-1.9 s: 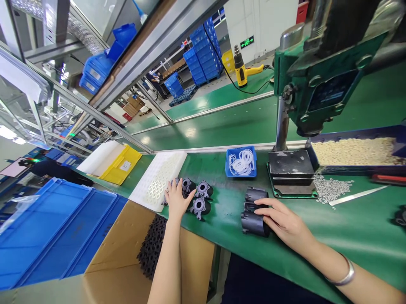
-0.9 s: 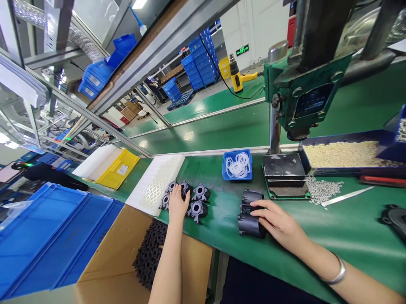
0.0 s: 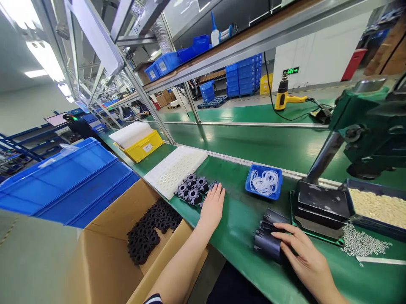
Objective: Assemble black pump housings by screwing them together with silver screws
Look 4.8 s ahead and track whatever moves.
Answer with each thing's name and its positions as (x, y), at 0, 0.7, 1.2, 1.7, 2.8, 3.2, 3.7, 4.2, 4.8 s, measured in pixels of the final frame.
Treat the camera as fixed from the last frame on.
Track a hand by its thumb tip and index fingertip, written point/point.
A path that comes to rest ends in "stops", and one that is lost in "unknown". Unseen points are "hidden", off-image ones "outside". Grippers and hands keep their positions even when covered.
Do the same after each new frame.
pair of black pump housings: (270, 236) (270, 236) (270, 236) (270, 236) (270, 236) (270, 236) (270, 236) (268, 234) (280, 233)
left hand: (216, 201)/(224, 191) (213, 199)/(223, 188) (212, 200)/(223, 190) (212, 202)/(222, 191) (216, 195)/(210, 183) (222, 208)/(220, 192) (218, 208)/(219, 193) (221, 208)/(221, 192) (255, 230)/(260, 215)
right hand: (283, 241)/(273, 236) (283, 242)/(273, 237) (284, 242)/(274, 236) (284, 242)/(274, 237) (283, 241)/(273, 235) (283, 242)/(274, 235) (283, 242)/(273, 236) (283, 240)/(273, 236) (286, 232)/(283, 224)

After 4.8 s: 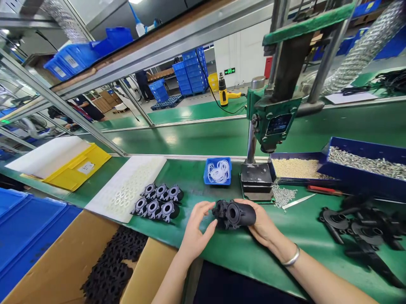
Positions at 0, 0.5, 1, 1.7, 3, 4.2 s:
pair of black pump housings: (233, 215) (235, 237) (231, 239) (233, 235) (188, 212) (183, 211)
left hand: (214, 221)/(215, 206) (212, 242)/(235, 236) (216, 241)/(231, 228) (218, 237)/(230, 216) (181, 224)/(178, 201) (178, 223)/(156, 209)
right hand: (236, 212)/(234, 206) (234, 232)/(231, 223) (233, 228)/(230, 223) (230, 223)/(232, 222) (210, 224)/(205, 207) (185, 228)/(178, 207)

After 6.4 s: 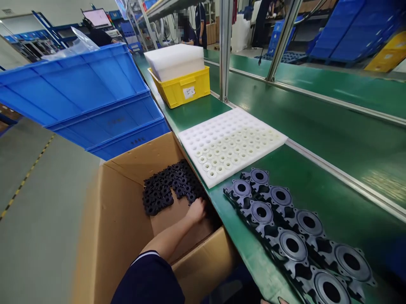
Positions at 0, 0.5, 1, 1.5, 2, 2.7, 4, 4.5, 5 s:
pair of black pump housings: hidden hidden (192, 221) outside outside outside outside outside outside

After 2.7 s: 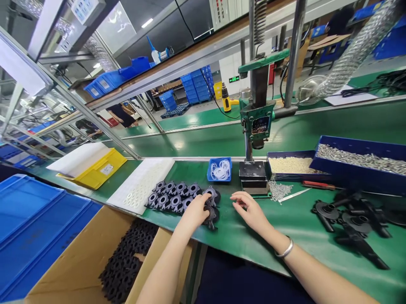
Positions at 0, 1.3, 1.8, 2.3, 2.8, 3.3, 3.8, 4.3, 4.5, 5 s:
pair of black pump housings: (212, 209) (204, 201) (204, 202) (203, 201) (206, 205) stops
bunch of white O-rings: hidden hidden hidden hidden hidden (215, 171) (193, 176) (169, 201) (168, 205) (137, 222)
white O-ring: hidden hidden hidden hidden hidden hidden hidden hidden (158, 197) (158, 187)
left hand: (205, 213)/(211, 197) (210, 221)/(212, 207) (209, 222)/(212, 208) (207, 222)/(211, 206) (202, 227)/(202, 211) (191, 232)/(192, 219) (185, 199)/(179, 186) (168, 203)/(171, 190) (163, 206)/(166, 192) (139, 210)/(144, 209)
right hand: (234, 204)/(230, 202) (209, 202)/(203, 190) (208, 203)/(203, 191) unknown

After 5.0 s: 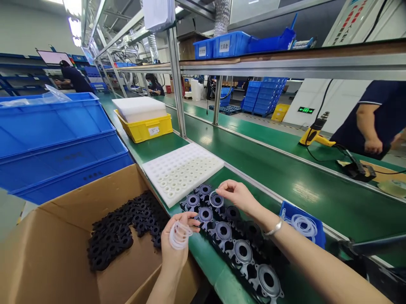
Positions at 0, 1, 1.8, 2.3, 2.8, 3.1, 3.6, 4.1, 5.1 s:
bunch of white O-rings: (180, 235) (203, 222) (205, 217) (206, 220) (203, 224) (213, 231) (215, 232) (211, 230) (211, 226)
white O-ring: (216, 198) (200, 190) (205, 189) stops
white O-ring: hidden hidden hidden (210, 211) (217, 197) (217, 200) (217, 199) (215, 198) (219, 200)
left hand: (187, 217)/(192, 218) (205, 204)/(209, 195) (204, 199)/(209, 192) (207, 208)/(212, 200) (207, 209)/(212, 200) (216, 212)/(220, 203) (216, 214)/(220, 205) (213, 215)/(222, 206) (215, 209)/(218, 194)
right hand: (217, 191)/(221, 195) (209, 188)/(200, 184) (216, 194)/(211, 188) (212, 211)/(216, 214) (221, 196)/(222, 200) (224, 199)/(223, 202) (222, 196)/(218, 191) (222, 200)/(217, 194) (228, 210)/(219, 198)

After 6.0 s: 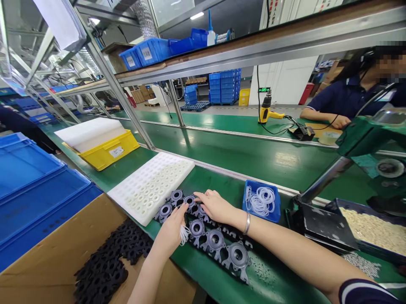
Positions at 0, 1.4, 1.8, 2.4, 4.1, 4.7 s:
bunch of white O-rings: (184, 234) hidden (184, 220) (190, 230) hidden hidden

